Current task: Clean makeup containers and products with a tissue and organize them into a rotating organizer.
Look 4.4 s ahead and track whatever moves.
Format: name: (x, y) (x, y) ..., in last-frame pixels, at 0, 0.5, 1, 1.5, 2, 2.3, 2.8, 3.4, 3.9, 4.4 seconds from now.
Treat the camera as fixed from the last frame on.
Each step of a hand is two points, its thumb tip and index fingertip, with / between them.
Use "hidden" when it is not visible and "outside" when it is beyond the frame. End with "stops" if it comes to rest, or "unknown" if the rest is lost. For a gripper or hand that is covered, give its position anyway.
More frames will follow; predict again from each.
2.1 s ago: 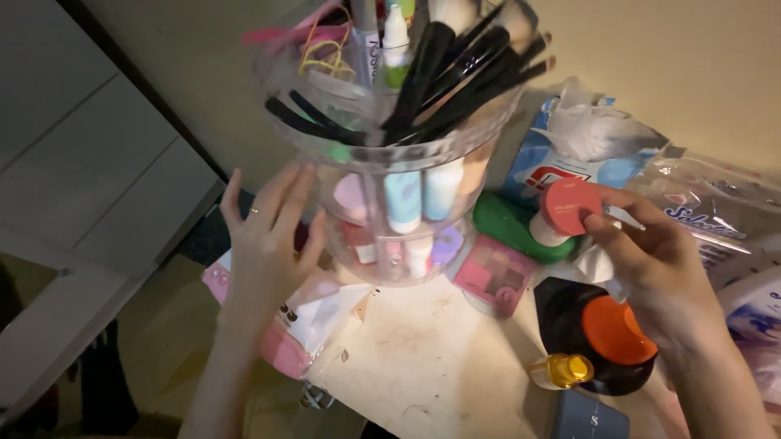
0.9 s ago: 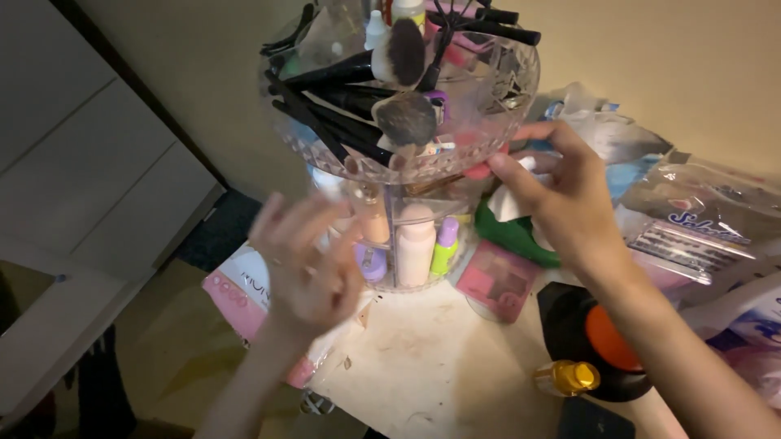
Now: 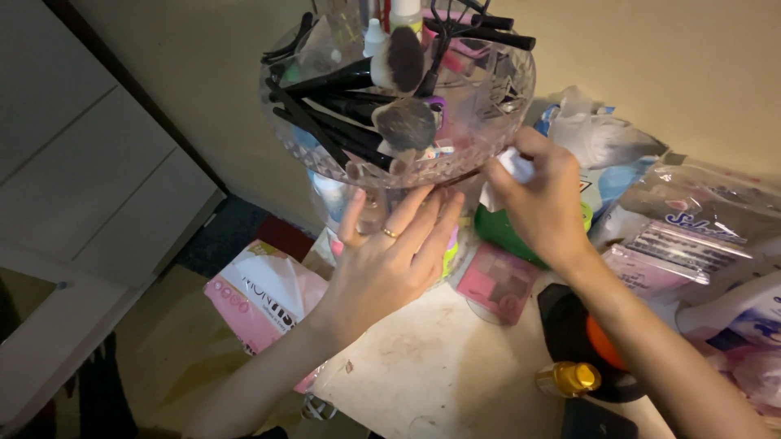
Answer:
white tissue: (510, 173) (616, 276) (694, 350) (765, 302) outside outside (713, 258) (758, 255) outside outside
amber pump bottle with white label: (558, 379) (558, 379) (558, 385) (758, 263) (711, 229) (703, 253) (703, 253) (691, 274) (659, 266) (716, 240)
clear amber bottle cap: (583, 377) (583, 377) (576, 388) outside (754, 158) (777, 200) (779, 203) (778, 233) (730, 226) (752, 247)
left hand: (444, 243)/(454, 200) (506, 308)/(526, 274) (570, 412)/(586, 383) outside (754, 159)/outside (770, 182)/outside (770, 177)/outside (745, 196)/outside (699, 183)/(702, 154) (737, 277)/(780, 231)
right hand: (488, 161)/(487, 151) (615, 235)/(591, 224) (688, 310)/(664, 294) (720, 294)/(721, 251) outside outside (719, 278)/(730, 255) (738, 288)/(751, 274) outside outside

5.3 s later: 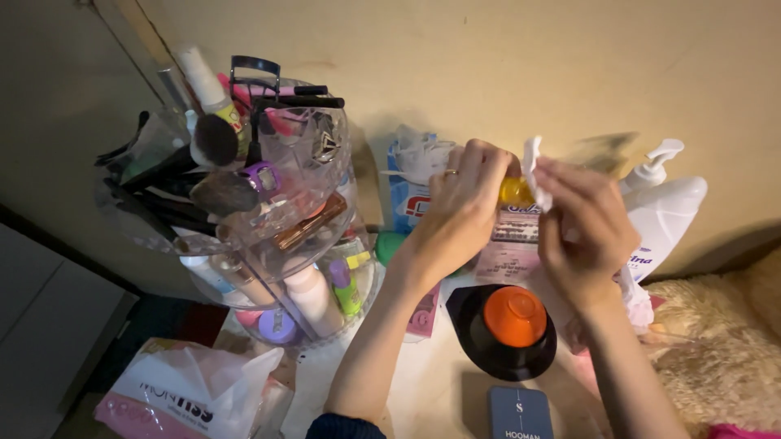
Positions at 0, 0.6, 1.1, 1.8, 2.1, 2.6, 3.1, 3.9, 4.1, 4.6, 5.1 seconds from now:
white tissue: (535, 171) (559, 184) (542, 141) (463, 200) (524, 162) (495, 182) (505, 188) (521, 167) (517, 172) (488, 194) (478, 205)
amber pump bottle with white label: (503, 195) (484, 211) (505, 204) (491, 191) (473, 206) (469, 211) (478, 210) (490, 211) (493, 212) (481, 211) (478, 199)
clear amber bottle cap: (520, 191) (535, 198) (528, 161) (526, 169) (529, 170) (532, 172) (538, 174) (536, 157) (545, 164) (536, 178) (529, 172)
left hand: (484, 201)/(512, 168) (505, 246)/(515, 188) (528, 250)/(527, 137) (445, 153)/(529, 148) (428, 155)/(502, 153) (427, 155)/(525, 149) (427, 154)/(531, 157) (468, 159)/(526, 139) (489, 170)/(546, 151) (434, 135)/(540, 148) (424, 133)/(536, 145)
right hand: (556, 199)/(543, 181) (554, 207)/(563, 172) (546, 187)/(549, 152) (489, 260)/(457, 235) (543, 210)/(522, 186) (524, 220)/(515, 212) (528, 222)/(521, 219) (477, 239)/(517, 204) (486, 240)/(522, 209) (485, 255)/(475, 236) (472, 267)/(460, 247)

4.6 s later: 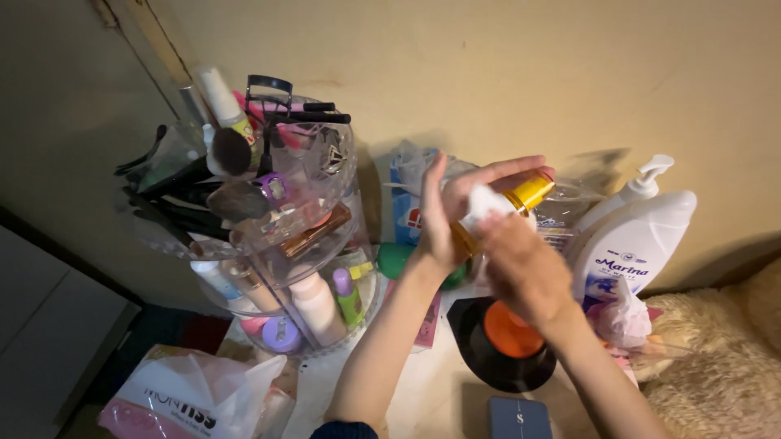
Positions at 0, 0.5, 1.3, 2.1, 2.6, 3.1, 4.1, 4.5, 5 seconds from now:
white tissue: (487, 205) (478, 216) (505, 190) (506, 207) (511, 208) (520, 203) (529, 209) (539, 212) (504, 206)
amber pump bottle with white label: (481, 222) (478, 210) (498, 200) (482, 212) (484, 223) (496, 224) (479, 250) (462, 241) (468, 251)
clear amber bottle cap: (533, 190) (527, 184) (530, 158) (536, 173) (547, 186) (552, 176) (517, 198) (505, 205) (529, 206)
left hand: (434, 148)/(537, 161) (425, 147)/(533, 159) (489, 183)/(525, 133) (492, 189)/(543, 157) (497, 193)/(547, 179) (501, 176)/(520, 192) (490, 212)/(518, 205) (472, 202)/(489, 198) (484, 216)/(503, 212)
right hand: (485, 265)/(475, 247) (472, 276)/(460, 257) (484, 239)/(494, 225) (482, 263)/(478, 252) (490, 255)/(487, 250) (513, 233)/(508, 231) (532, 237)/(525, 236) (533, 232)/(529, 224) (500, 245)/(501, 241)

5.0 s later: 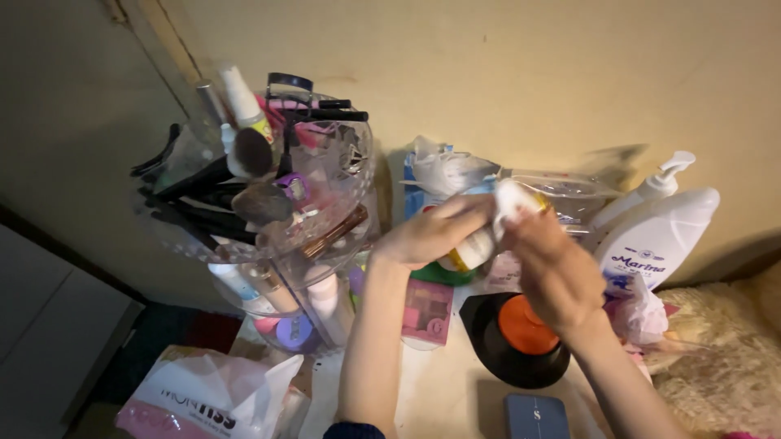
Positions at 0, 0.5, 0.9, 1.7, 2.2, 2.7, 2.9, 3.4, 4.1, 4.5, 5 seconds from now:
white tissue: (511, 202) (576, 167) (562, 241) (577, 291) (582, 291) (577, 280) (574, 280) (575, 278) (569, 285) (569, 227) (577, 222)
amber pump bottle with white label: (473, 248) (475, 247) (486, 251) (499, 264) (480, 285) (446, 286) (432, 293) (436, 303) stops
clear amber bottle cap: (535, 202) (522, 213) (520, 248) (536, 206) (533, 247) (529, 229) (516, 230) (518, 234) (536, 227) (525, 215) (529, 213)
left hand: (489, 213)/(508, 208) (503, 238)/(519, 212) (512, 274)/(518, 242) (525, 213)/(561, 207) (502, 299)/(541, 216) (454, 291)/(458, 249) (445, 285)/(434, 254) (439, 273)/(429, 255) (551, 256)/(545, 201) (530, 238)/(526, 196) (533, 236)/(532, 198)
right hand: (507, 241)/(508, 238) (597, 208)/(588, 198) (537, 228)/(535, 224) (568, 225)/(552, 204) (551, 259)/(541, 222) (546, 229)/(537, 208) (533, 235)/(526, 214) (531, 241)/(527, 217) (566, 225)/(541, 214) (587, 218)/(576, 192) (568, 227)/(611, 211)

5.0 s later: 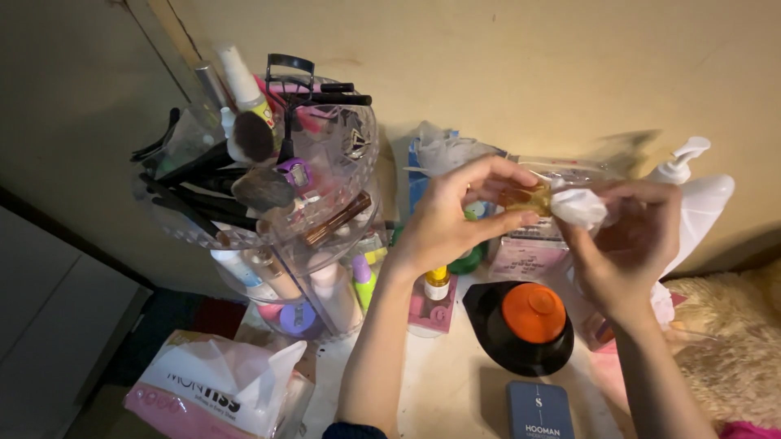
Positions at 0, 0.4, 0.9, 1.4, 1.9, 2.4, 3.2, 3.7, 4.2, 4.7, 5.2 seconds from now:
white tissue: (578, 209) (555, 218) (564, 208) (566, 217) (559, 222) (541, 230) (536, 232) (552, 225) (548, 238) (547, 231) (494, 239)
clear amber bottle cap: (528, 199) (527, 197) (528, 199) (526, 191) (527, 204) (517, 204) (514, 213) (520, 203) (520, 219) (511, 214) (474, 183)
left hand: (531, 222)/(532, 184) (520, 197)/(527, 179) (533, 214)/(538, 184) (508, 183)/(517, 184) (517, 212)/(530, 186) (514, 192)/(519, 195) (518, 198)/(518, 200) (526, 214)/(541, 196) (522, 232)/(535, 209) (511, 223)/(516, 207) (475, 197)/(474, 164)
right hand: (569, 214)/(614, 197) (536, 225)/(569, 196) (544, 216)/(571, 184) (555, 219)/(563, 200) (546, 214)/(579, 181) (535, 229)/(580, 201) (526, 228)/(565, 210) (532, 220)/(566, 181) (540, 225)/(548, 194) (535, 226)/(568, 184) (491, 257)/(478, 225)

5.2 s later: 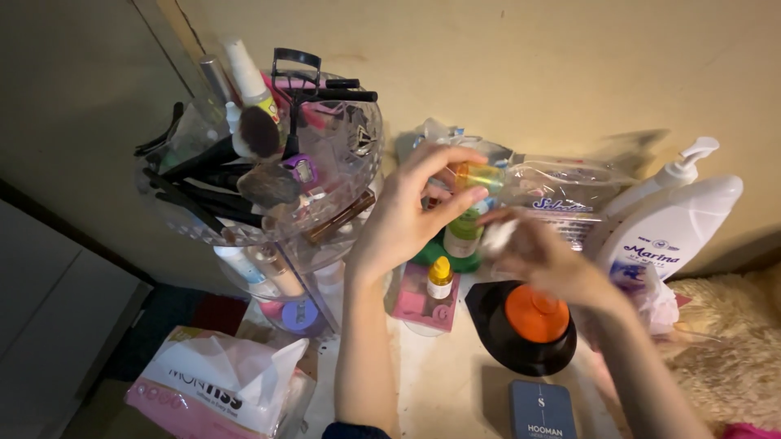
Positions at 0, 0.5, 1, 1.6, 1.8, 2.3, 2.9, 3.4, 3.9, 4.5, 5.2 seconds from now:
white tissue: (498, 237) (452, 279) (513, 235) (561, 215) (561, 217) (577, 218) (552, 207) (520, 232) (540, 226) (530, 229) (481, 262)
amber pump bottle with white label: (439, 282) (438, 278) (477, 244) (516, 230) (520, 229) (518, 222) (520, 199) (508, 228) (505, 238) (506, 237) (435, 266)
clear amber bottle cap: (480, 179) (473, 174) (475, 151) (522, 174) (524, 175) (528, 170) (536, 144) (551, 184) (556, 197) (527, 182) (486, 218)
left hand: (481, 194)/(480, 160) (482, 194)/(493, 139) (469, 166)/(463, 131) (515, 287)/(525, 141) (529, 277)/(527, 131) (517, 261)/(533, 142) (540, 175)/(547, 106) (533, 187)/(566, 152) (529, 193)/(571, 182) (534, 212)/(541, 155) (325, 295)/(276, 253)
right hand: (494, 254)/(481, 222) (439, 297)/(438, 257) (484, 253)/(489, 211) (529, 228)/(539, 179) (524, 230)/(534, 185) (569, 222)/(556, 180) (552, 224)/(576, 192) (529, 257)/(541, 251) (540, 237)/(548, 235) (525, 229)/(520, 202) (452, 275)/(456, 244)

